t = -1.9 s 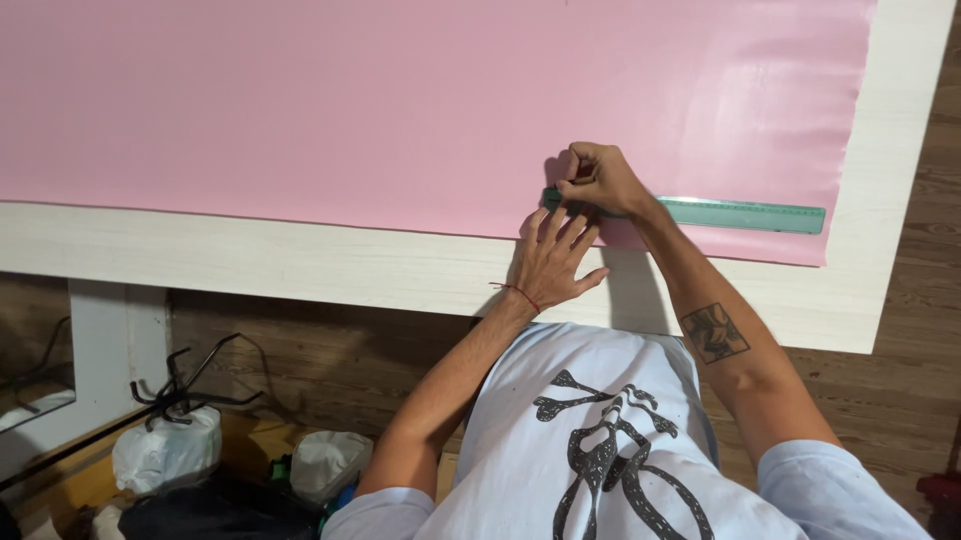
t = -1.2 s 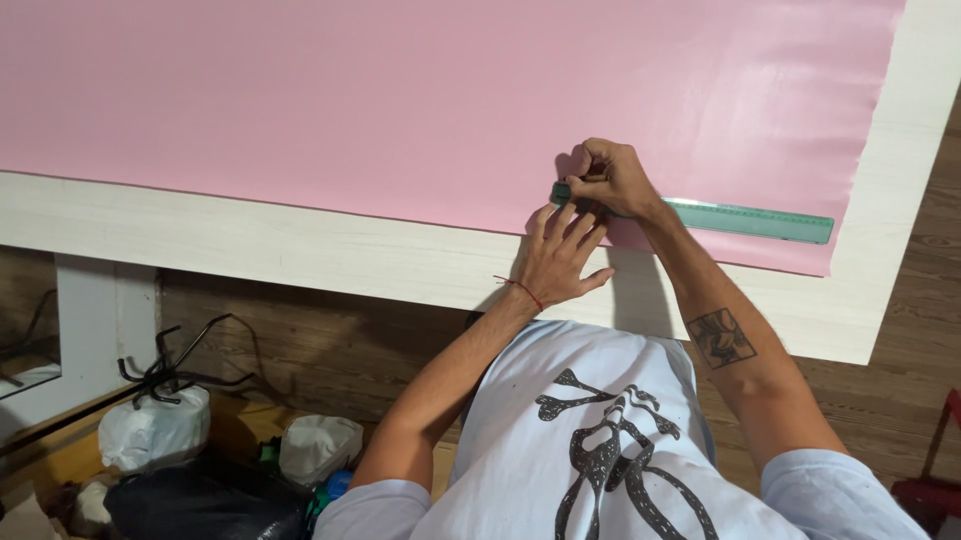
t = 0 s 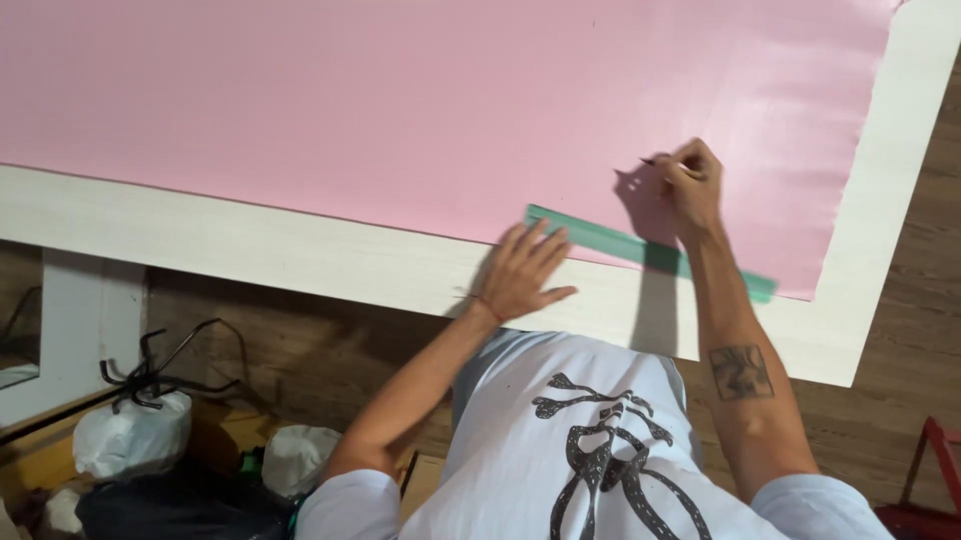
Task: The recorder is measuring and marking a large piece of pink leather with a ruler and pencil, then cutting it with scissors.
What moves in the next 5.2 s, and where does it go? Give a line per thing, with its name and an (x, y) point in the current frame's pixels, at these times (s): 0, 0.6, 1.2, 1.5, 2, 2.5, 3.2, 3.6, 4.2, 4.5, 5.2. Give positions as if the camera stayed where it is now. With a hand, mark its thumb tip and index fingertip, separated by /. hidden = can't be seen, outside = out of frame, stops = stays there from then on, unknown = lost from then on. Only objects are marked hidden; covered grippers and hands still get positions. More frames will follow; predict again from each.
green plastic ruler: (650, 253) (544, 138) (558, 129) (561, 127) (562, 126) (559, 129) (559, 125) (561, 124) (500, 132) (439, 111) (465, 32)
short pencil: (670, 166) (556, 288) (588, 279) (587, 276) (594, 264) (626, 120) (616, 21) (584, 189) (626, 281) hidden hidden
left hand: (573, 288)/(561, 237) (550, 146)/(547, 61) (565, 140)/(569, 54) (567, 140)/(570, 54) (567, 140)/(570, 55) (561, 143)/(566, 56) (563, 140)/(568, 56) (563, 137)/(569, 53) (478, 124)/(455, 65) (405, 154)/(369, 113) (417, 97)/(395, 43)
right hand: (655, 163)/(667, 167) (544, 291)/(556, 289) (573, 278)/(588, 281) (576, 275)/(589, 276) (582, 262)/(593, 264) (617, 115)/(626, 114) (607, 14)/(617, 18) (571, 186)/(585, 188) (620, 258)/(613, 244) (564, 213)/(562, 182) (572, 95)/(592, 54)

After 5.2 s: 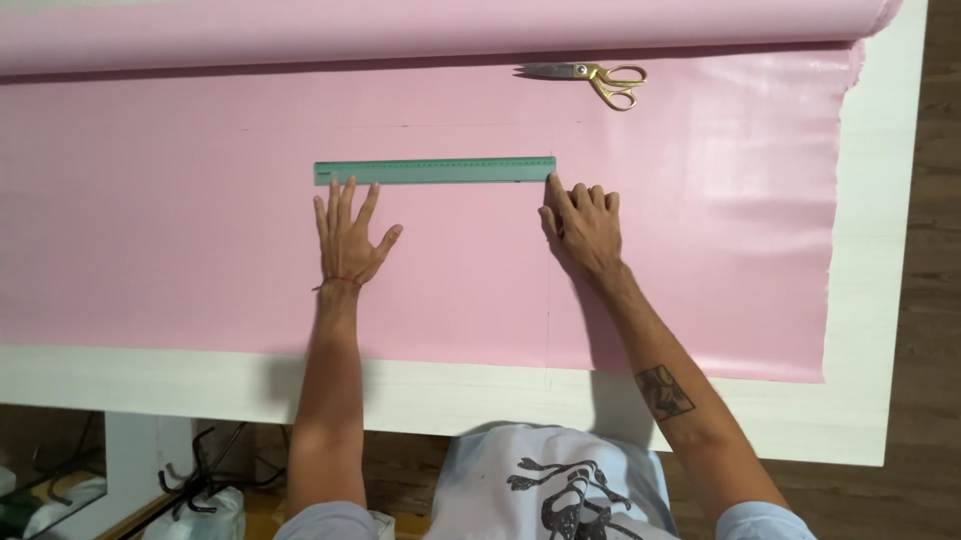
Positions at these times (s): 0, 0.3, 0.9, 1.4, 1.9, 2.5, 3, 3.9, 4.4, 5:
green plastic ruler: (435, 171) (437, 167) (436, 164) (432, 166) (436, 163) (436, 162) (436, 164) (414, 161) stops
short pencil: hidden hidden hidden hidden (382, 152) (350, 147) (350, 146) (364, 106) stops
left hand: (401, 229)/(375, 186) (402, 227)/(375, 182) (402, 227)/(374, 182) (398, 223)/(368, 176) (392, 227)/(375, 186) (399, 238)/(385, 193) (400, 241)/(386, 195) (385, 228)/(363, 173) stops
right hand: (543, 211)/(555, 173) (543, 209)/(556, 173) (543, 210)/(556, 174) (551, 204)/(558, 171) (373, 152)/(373, 146) (338, 153)/(348, 148) (337, 152)/(346, 148) (348, 102)/(359, 107) stops

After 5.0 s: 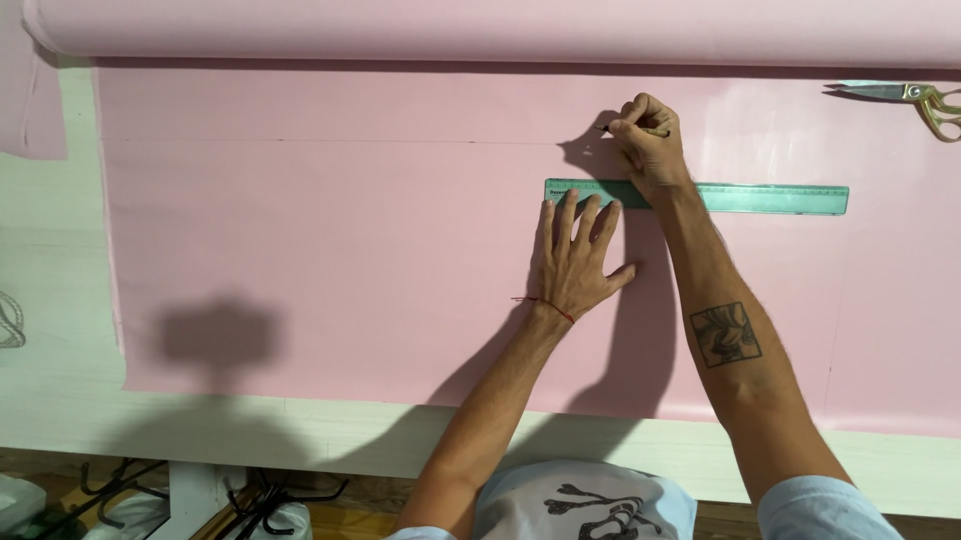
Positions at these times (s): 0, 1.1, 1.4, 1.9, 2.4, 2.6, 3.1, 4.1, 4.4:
green plastic ruler: (701, 197) (701, 195) (701, 195) (698, 196) (699, 212) (683, 266) (669, 367) (688, 370) (690, 370)
short pencil: (638, 131) (586, 168) (587, 165) (584, 166) (639, 153) (730, 250) hidden hidden hidden
left hand: (636, 271)/(613, 204) (638, 269)/(611, 220) (639, 270)/(612, 218) (636, 269)/(611, 218) (624, 283)/(608, 226) (629, 331)/(601, 273) (616, 429)/(596, 385) (609, 421)/(608, 381) (610, 421)/(609, 381)
right hand: (614, 120)/(634, 129) (563, 176)/(581, 169) (565, 172)/(584, 166) (562, 173)/(579, 168) (619, 142)/(623, 141) (727, 218)/(720, 213) (785, 409)/(802, 391) (785, 409)/(814, 382) (785, 410)/(816, 382)

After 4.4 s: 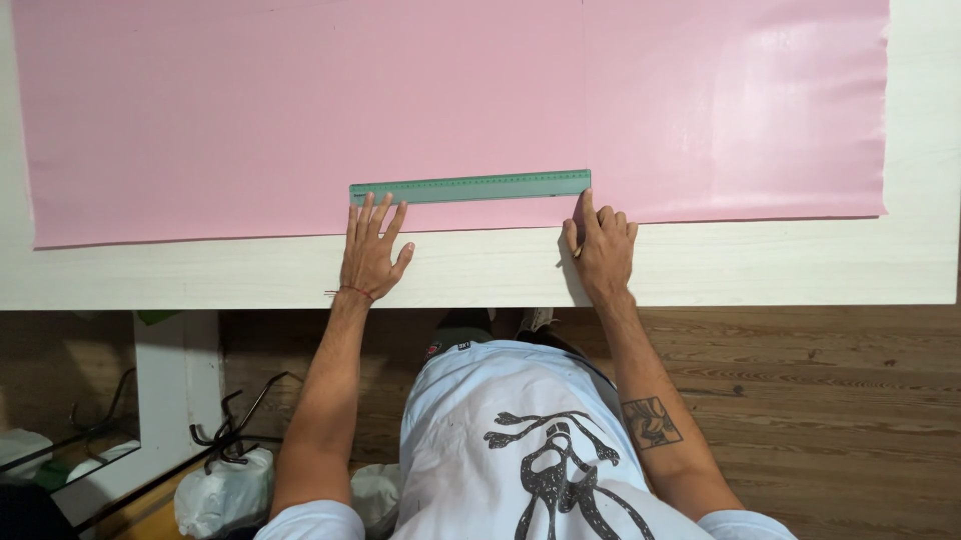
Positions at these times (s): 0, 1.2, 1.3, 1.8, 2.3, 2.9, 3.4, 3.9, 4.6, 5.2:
short pencil: hidden hidden hidden hidden hidden (401, 171) (377, 173) (376, 174) (378, 170) (402, 125)
left hand: (412, 243)/(404, 204) (415, 244)/(405, 203) (414, 244)/(403, 202) (414, 244)/(404, 202) (415, 243)/(404, 202) (419, 247)/(402, 216) (423, 253)/(408, 218) stops
right hand: (568, 222)/(591, 192) (568, 223)/(597, 191) (568, 223)/(597, 191) (568, 222)/(595, 191) (581, 218)/(601, 185) (383, 178)/(387, 171) (368, 184)/(375, 178) (366, 183)/(373, 178) (366, 180)/(373, 175) (381, 120)/(391, 120)

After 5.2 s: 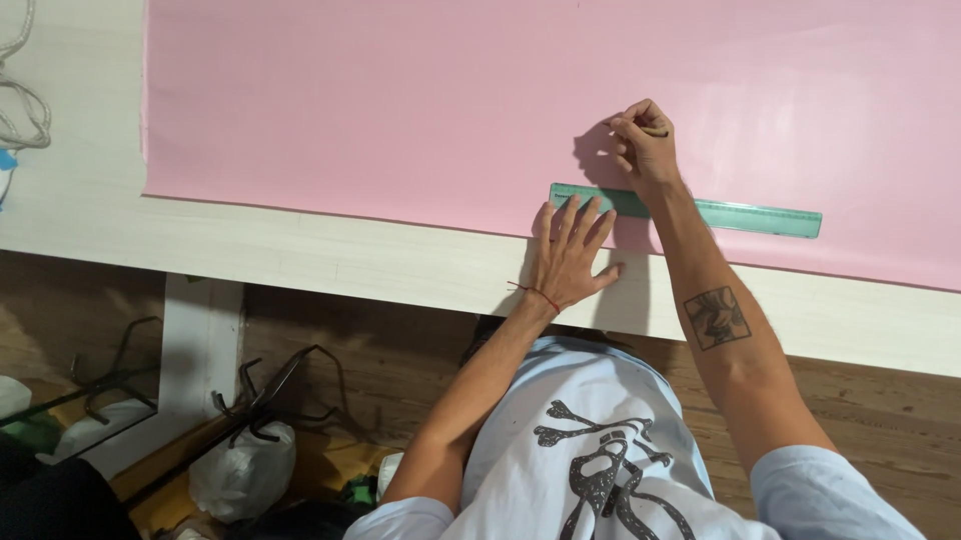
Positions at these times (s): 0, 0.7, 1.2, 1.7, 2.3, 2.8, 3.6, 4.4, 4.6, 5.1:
green plastic ruler: (688, 212) (687, 211) (688, 211) (685, 210) (686, 209) (684, 209) (515, 209) (554, 123) stops
short pencil: (641, 129) (609, 149) (620, 142) (584, 173) (584, 173) (584, 172) (713, 206) (741, 239) (739, 229) (736, 226)
left hand: (619, 270)/(611, 213) (621, 272)/(606, 217) (621, 270)/(608, 213) (624, 269)/(600, 227) (626, 269)/(601, 227) (623, 268)/(600, 228) (515, 205)/(486, 152) (555, 152)/(562, 53) stops
right hand: (615, 118)/(629, 122) (589, 151)/(596, 148) (595, 140)/(604, 139) (566, 178)/(584, 176) (565, 178)/(583, 176) (562, 178)/(579, 177) (694, 189)/(704, 200) (727, 222)/(737, 231) (725, 213)/(733, 221) (721, 211)/(729, 219)

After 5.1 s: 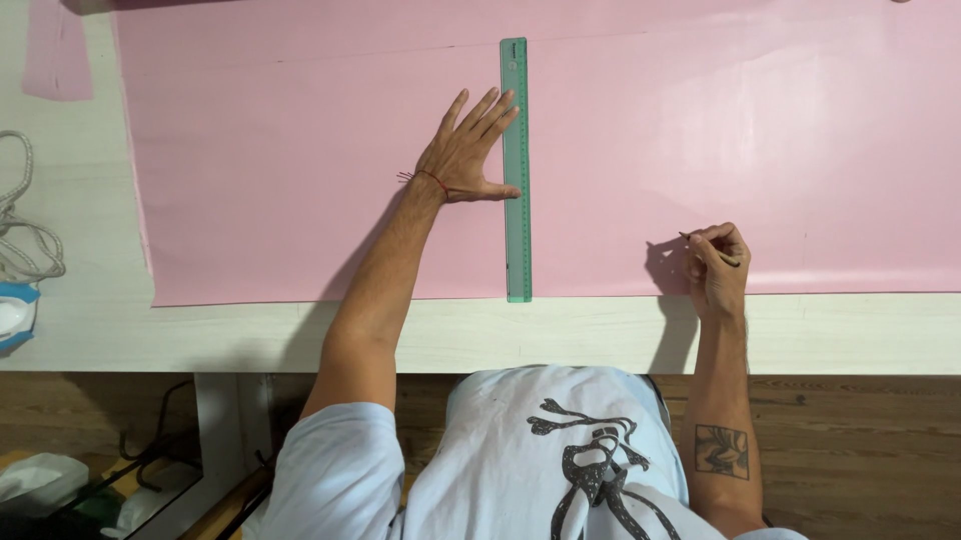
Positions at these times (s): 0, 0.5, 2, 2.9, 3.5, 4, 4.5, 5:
short pencil: (710, 249) (709, 250) (662, 201) (555, 52) (598, 300) (614, 228) (578, 79) (558, 73)
right hand: (694, 236)/(703, 243) (693, 236)/(703, 243) (646, 189)/(653, 192) (544, 47)/(553, 51) (579, 293)/(583, 293) (602, 221)/(606, 219) (567, 79)/(575, 74) (546, 73)/(557, 67)

